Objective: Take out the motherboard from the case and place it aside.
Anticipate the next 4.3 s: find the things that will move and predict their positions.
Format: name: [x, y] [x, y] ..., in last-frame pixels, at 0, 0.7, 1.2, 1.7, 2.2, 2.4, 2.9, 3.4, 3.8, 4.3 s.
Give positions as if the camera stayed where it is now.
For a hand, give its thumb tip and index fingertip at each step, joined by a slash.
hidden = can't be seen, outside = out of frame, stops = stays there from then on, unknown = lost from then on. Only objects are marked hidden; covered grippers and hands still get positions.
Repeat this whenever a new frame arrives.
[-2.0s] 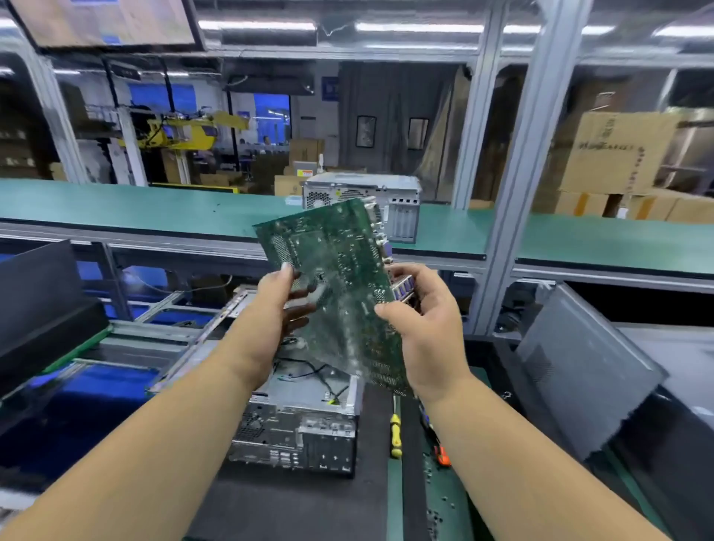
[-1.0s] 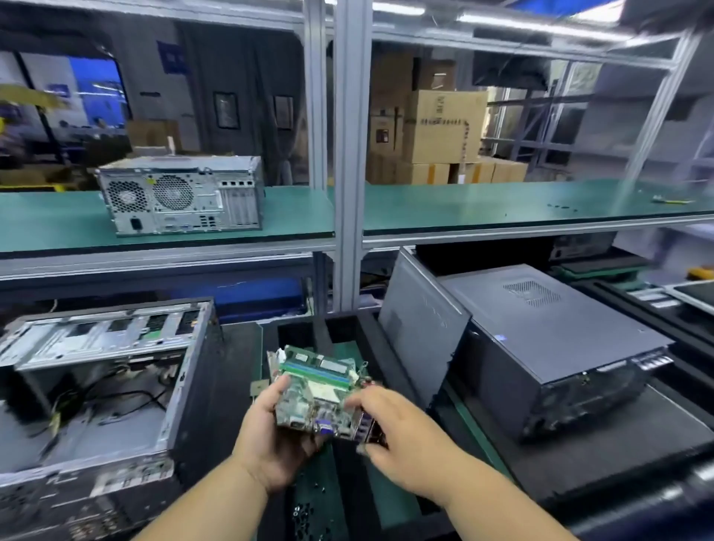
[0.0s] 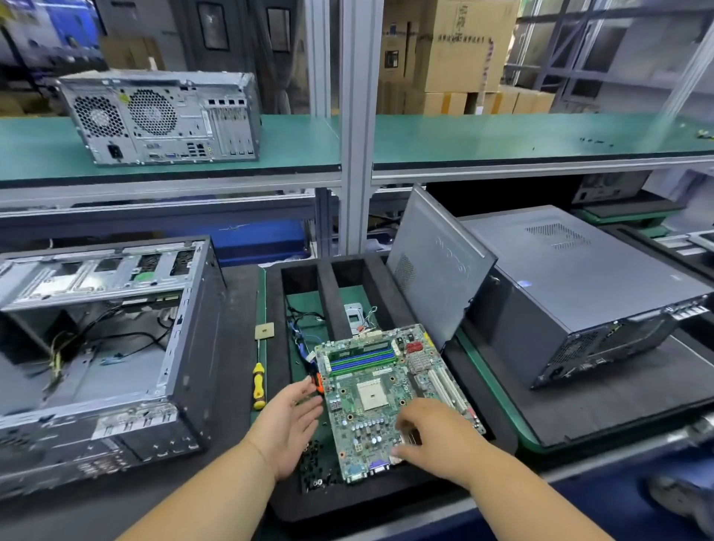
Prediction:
green motherboard: [388, 399] [395, 370] stops
open computer case: [100, 357] [100, 357] [100, 357] [93, 364] [84, 373] [90, 375] [90, 364] [99, 355] [98, 353] [76, 356]
left hand: [313, 380]/[322, 386] [206, 339]/[222, 324] outside outside outside outside [33, 380]/outside [43, 400]/outside [30, 413]/outside outside
right hand: [387, 448]/[395, 426] [243, 342]/[242, 345] [134, 320]/[125, 321] [175, 311]/[165, 268] [182, 333]/[181, 287] [164, 344]/[180, 296] [166, 284]/[191, 258] [181, 268]/[202, 248] [176, 273]/[200, 246] [195, 298]/[204, 269]

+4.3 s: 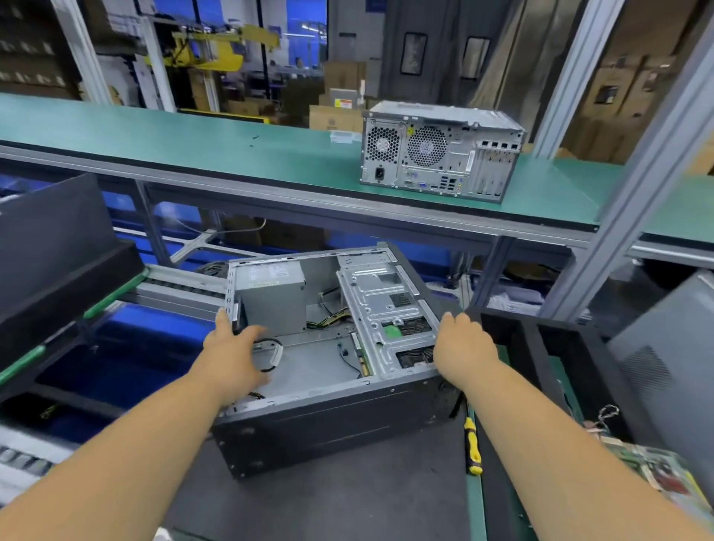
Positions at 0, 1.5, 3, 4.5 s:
left hand: [271, 376]/[269, 328] [324, 372]/[281, 332] [287, 371]/[221, 368] [260, 318]/[253, 300]
right hand: [446, 338]/[453, 309] [407, 304]/[435, 286] [433, 305]/[455, 288] [424, 346]/[466, 392]

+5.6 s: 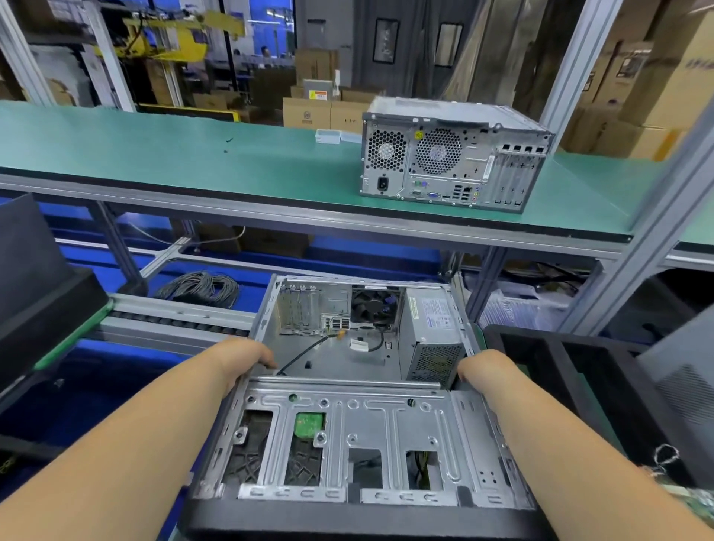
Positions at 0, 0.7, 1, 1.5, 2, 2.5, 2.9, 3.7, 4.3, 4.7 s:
open computer case: [363, 402] [372, 375] [375, 326] [382, 303] [386, 325] [378, 331] [375, 326] [367, 288] [362, 277] [356, 275]
left hand: [278, 362]/[259, 353] [267, 346]/[278, 328] [274, 308]/[286, 273] [271, 292]/[272, 253] [258, 348]/[254, 310] [256, 374]/[253, 345] [269, 381]/[277, 394] [295, 319]/[287, 337] [300, 304]/[291, 322] [320, 365]/[313, 369]
right hand: [467, 376]/[468, 378] [488, 369]/[486, 367] [496, 322]/[499, 324] [488, 317]/[481, 296] [492, 378]/[492, 362] [486, 411]/[484, 382] [450, 487]/[470, 434] [447, 409]/[464, 379] [445, 390]/[464, 360] [476, 395]/[499, 370]

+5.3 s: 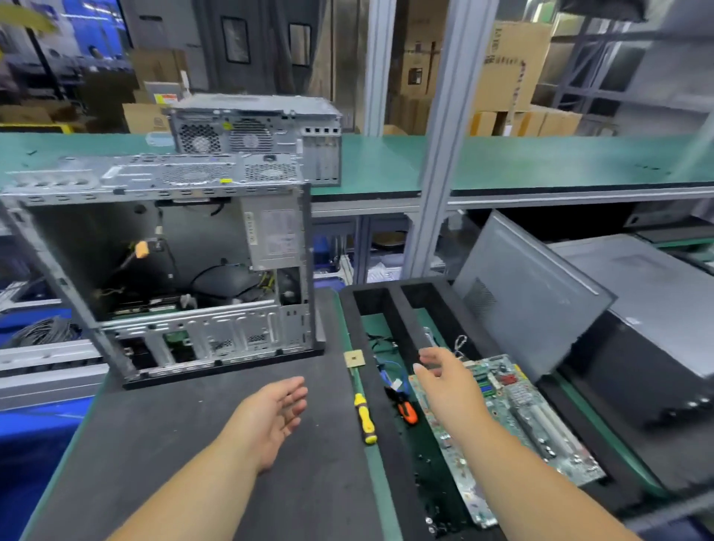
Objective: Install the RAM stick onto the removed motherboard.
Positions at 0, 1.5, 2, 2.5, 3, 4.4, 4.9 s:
green motherboard: [508, 433] [498, 432] [501, 435] [504, 427] [446, 421] [228, 492] [230, 493]
left hand: [298, 384]/[305, 381] [438, 440]/[415, 429] [436, 430]/[422, 426] [444, 419]/[433, 414] [382, 416]/[397, 414] [141, 499]/[133, 480] [169, 511]/[150, 482]
right hand: [417, 364]/[418, 353] [531, 399]/[550, 389] [524, 397]/[534, 379] [484, 387]/[485, 353] [455, 367]/[469, 336] [306, 446]/[312, 435] [309, 450]/[312, 458]

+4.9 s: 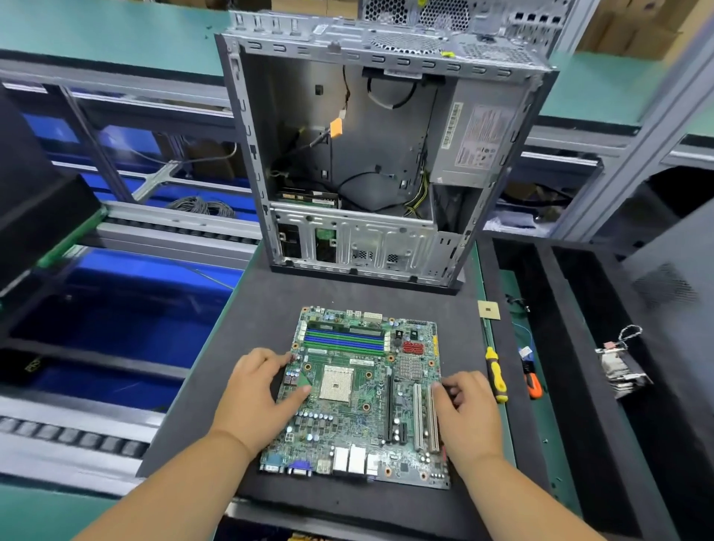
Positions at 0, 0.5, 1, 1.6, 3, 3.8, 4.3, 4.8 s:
left hand: [306, 387]/[291, 356] [325, 391]/[322, 361] [342, 395]/[344, 361] [345, 399]/[344, 361] [311, 364]/[304, 336] [314, 321]/[312, 327] [317, 324]/[317, 325] [314, 327]/[318, 324]
right hand: [436, 384]/[439, 393] [343, 400]/[348, 361] [346, 370]/[347, 367] [355, 351]/[352, 356] [436, 371]/[438, 340] [410, 321]/[407, 325] [386, 334]/[400, 336] [389, 335]/[399, 336]

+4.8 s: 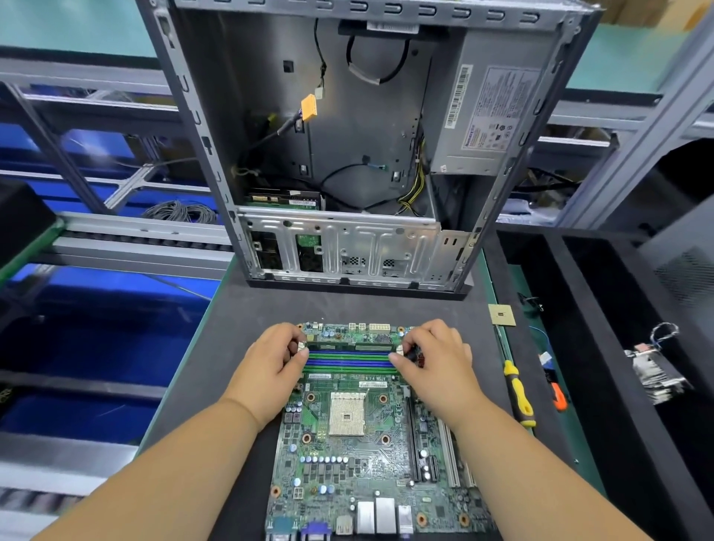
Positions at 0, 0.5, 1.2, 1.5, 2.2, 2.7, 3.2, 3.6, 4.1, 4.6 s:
left hand: [302, 349]/[306, 346] [299, 352]/[306, 341] [289, 351]/[297, 348] [293, 356]/[302, 344] [288, 354]/[304, 341] [287, 351]/[304, 343] [297, 346]/[301, 350] [296, 344]/[299, 351] stops
right hand: [391, 354]/[403, 353] [397, 355]/[403, 354] [402, 352]/[403, 355] [403, 363]/[402, 356] [402, 351]/[404, 355] [407, 351]/[404, 354] stops

